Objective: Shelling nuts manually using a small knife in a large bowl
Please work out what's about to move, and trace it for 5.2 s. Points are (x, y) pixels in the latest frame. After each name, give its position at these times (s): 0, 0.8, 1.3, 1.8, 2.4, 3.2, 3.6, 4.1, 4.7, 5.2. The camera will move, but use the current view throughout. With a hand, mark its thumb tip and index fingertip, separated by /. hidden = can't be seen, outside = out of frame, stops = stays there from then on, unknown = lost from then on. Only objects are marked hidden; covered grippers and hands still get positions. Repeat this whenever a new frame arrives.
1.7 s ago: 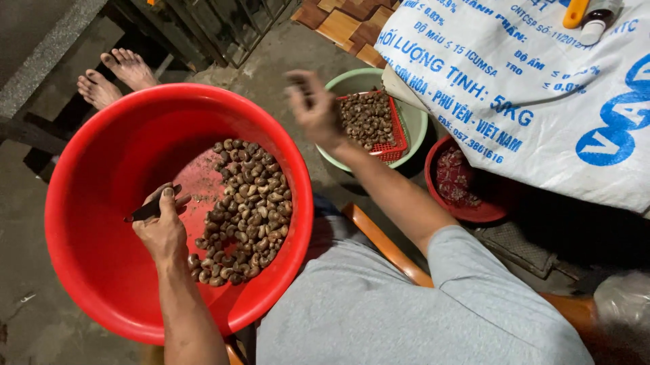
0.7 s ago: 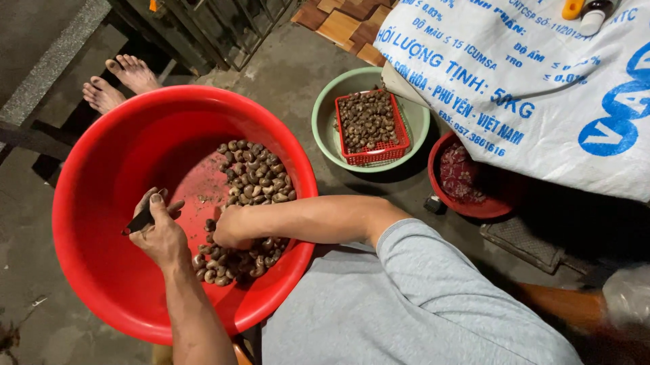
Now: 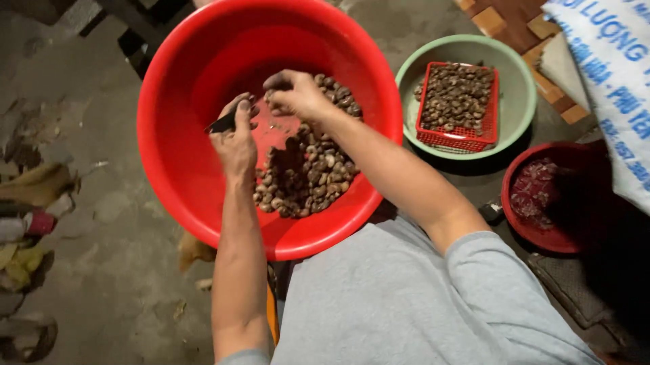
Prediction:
small dark knife: (224, 123) (220, 126) (218, 128) (219, 129) (222, 128) (222, 129) (224, 126) (220, 119) stops
brown cashew nut: (270, 95) (255, 102) (253, 105) (255, 104) (257, 104) (257, 103) (258, 103) (256, 105) (252, 103) (257, 102)
left hand: (243, 104)/(247, 96) (242, 105)/(245, 98) (242, 108)/(245, 101) (245, 108)/(247, 102) (247, 108)/(249, 101) (248, 106)/(250, 101) (244, 107)/(252, 99) (242, 100)/(246, 100) (239, 97)/(244, 115) (239, 101)/(247, 96)
right hand: (269, 98)/(266, 87) (255, 108)/(253, 98) (256, 104)/(256, 95) (257, 103)/(258, 96) (261, 108)/(261, 101) (257, 107)/(254, 97) (257, 108)/(261, 96) (260, 103)/(270, 101) (258, 101)/(264, 97) (260, 109)/(265, 92)

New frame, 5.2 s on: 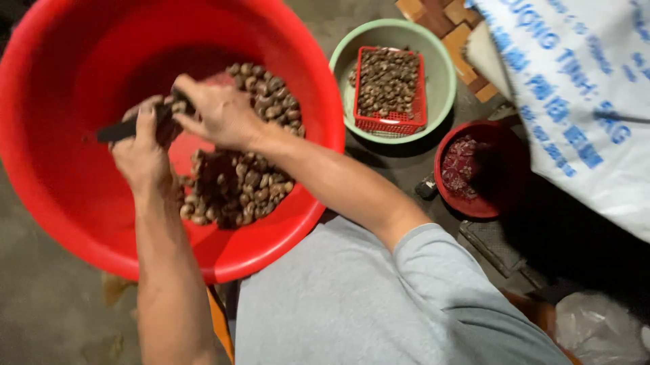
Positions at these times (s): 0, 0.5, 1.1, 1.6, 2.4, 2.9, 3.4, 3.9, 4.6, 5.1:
small dark knife: (122, 130) (125, 141) (142, 137) (159, 125) (158, 119) (160, 122) (174, 119) (173, 120) (159, 122) (150, 124)
brown cashew nut: (173, 107) (179, 112) (191, 108) hidden hidden hidden hidden hidden hidden hidden
left hand: (148, 107)/(158, 100) (153, 113)/(161, 109) (170, 116)/(173, 113) (177, 108)/(180, 104) (171, 111)/(166, 105) (166, 116)/(164, 105) (182, 115)/(181, 104) (178, 114)/(178, 103) (170, 108)/(167, 95) (172, 106)/(171, 96)
right hand: (177, 115)/(181, 96) (182, 119)/(186, 96) (187, 112)/(188, 88) (338, 36)/(342, 32) (315, 21)/(309, 12) (225, 137)/(216, 121) (228, 143)/(233, 126) (241, 153)/(241, 142) (181, 103)/(181, 91) (183, 109)/(176, 88)

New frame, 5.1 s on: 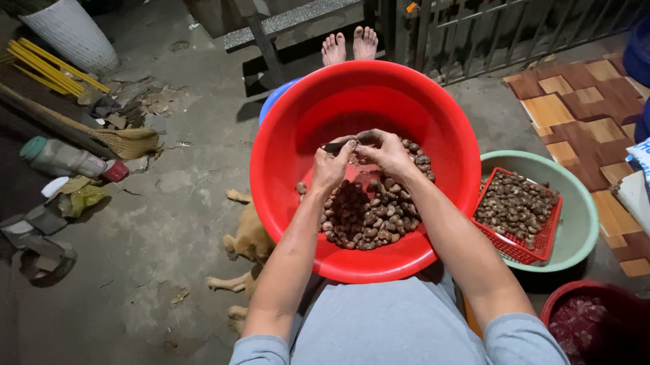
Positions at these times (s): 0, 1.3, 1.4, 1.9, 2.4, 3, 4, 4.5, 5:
small dark knife: (335, 147) (326, 146) (325, 146) (328, 146) (324, 146) (325, 144) (339, 150) (328, 147) (309, 143)
left hand: (354, 142)/(357, 136) (351, 141)/(354, 137) (349, 141)/(352, 136) (350, 141)/(353, 137) (347, 139)/(350, 135) (351, 137)/(354, 132) (364, 150)/(365, 146) (353, 143)/(354, 139) (321, 130)/(320, 122)
right hand: (356, 148)/(358, 134) (353, 150)/(355, 138) (352, 150)/(354, 139) (354, 151)/(355, 139) (352, 147)/(353, 140) (363, 136)/(355, 135) (506, 148)/(512, 143) (454, 135)/(462, 114) (322, 205)/(327, 201)

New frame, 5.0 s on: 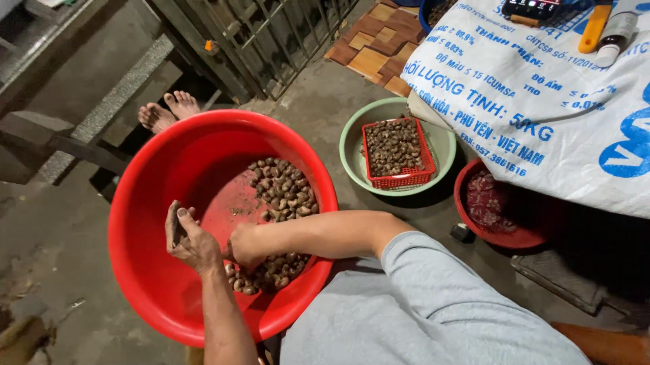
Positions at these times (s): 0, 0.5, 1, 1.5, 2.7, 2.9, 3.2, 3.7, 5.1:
small dark knife: (178, 228) (189, 224) (182, 226) (186, 224) (190, 221) (192, 222) (189, 223) (195, 218) (209, 213)
brown cashew nut: hidden hidden (224, 192) (209, 195) (214, 194) (215, 196) (213, 197) hidden hidden
left hand: (180, 210)/(176, 203) (196, 204)/(195, 197) (195, 200)/(197, 193) (199, 204)/(203, 194) (204, 200)/(208, 193) (206, 202)/(210, 194) (202, 203)/(205, 195) (205, 205)/(213, 201) (219, 203)/(216, 197)
right hand: (243, 264)/(247, 256) (248, 252)/(253, 251) (221, 192)/(226, 189) (210, 195)/(205, 192) (217, 195)/(207, 191) (217, 195)/(210, 191) (216, 199)/(212, 195) unknown

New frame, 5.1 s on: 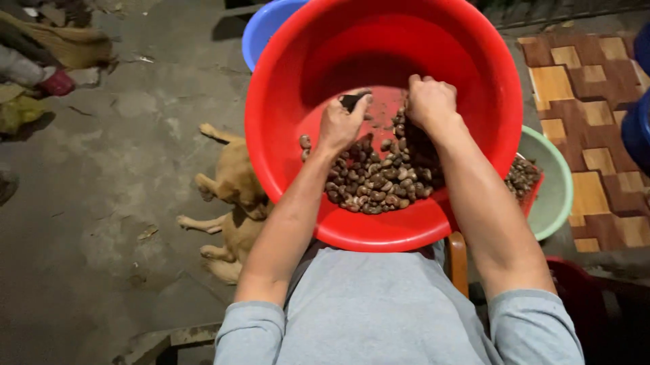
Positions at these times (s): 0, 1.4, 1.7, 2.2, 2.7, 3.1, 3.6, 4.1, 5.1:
small dark knife: (351, 100) (336, 99) (338, 102) (337, 101) (337, 100) (336, 97) (336, 97) (337, 90) (359, 92)
brown cashew nut: hidden (370, 94) (371, 98) (370, 101) (372, 99) (373, 96) (374, 96) (400, 68) hidden
left hand: (370, 100)/(370, 92) (365, 92)/(367, 85) (367, 99)/(371, 93) (365, 97)/(366, 91) (366, 96)/(366, 90) (365, 93)/(366, 88) (368, 92)/(368, 86) (365, 85)/(371, 82) (378, 90)/(384, 89)
right hand: (406, 95)/(416, 86) (369, 104)/(368, 85) (372, 107)/(373, 91) (375, 107)/(372, 91) (378, 106)/(374, 91) (379, 99)/(375, 95) (373, 102)/(373, 96) (391, 75)/(400, 65) (528, 67)/(528, 67)

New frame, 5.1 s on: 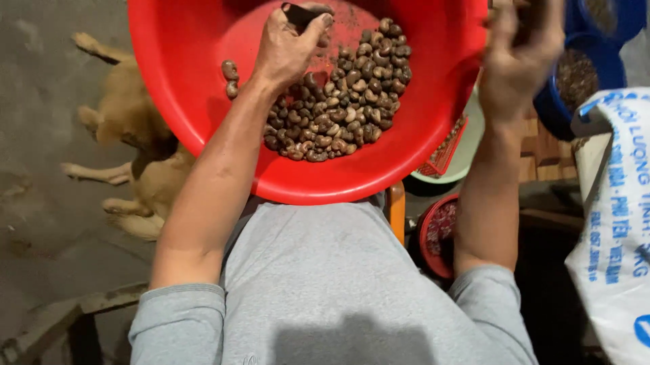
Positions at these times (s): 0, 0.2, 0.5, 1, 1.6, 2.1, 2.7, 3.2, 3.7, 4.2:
small dark knife: (301, 15) (302, 20) (292, 27) (297, 33) (260, 18) (273, 24) (273, 25) (269, 21) (272, 17) (267, 14)
brown cashew nut: hidden hidden hidden hidden (310, 23) (324, 19) stops
left hand: (326, 17)/(333, 16) (330, 18)/(337, 18) (320, 29)/(326, 28) (330, 40)/(327, 38) (298, 14)/(299, 8) (314, 17)/(314, 8) (317, 20)/(317, 11) (312, 15)/(311, 7) (317, 14)/(315, 5) (310, 10)/(310, 2)
right hand: (501, 8)/(502, 8) (367, 43)/(367, 22) (327, 49)/(326, 50) (304, 48)/(312, 43) (325, 30)/(322, 28) (332, 27)/(327, 15) (320, 28)/(314, 12) stops

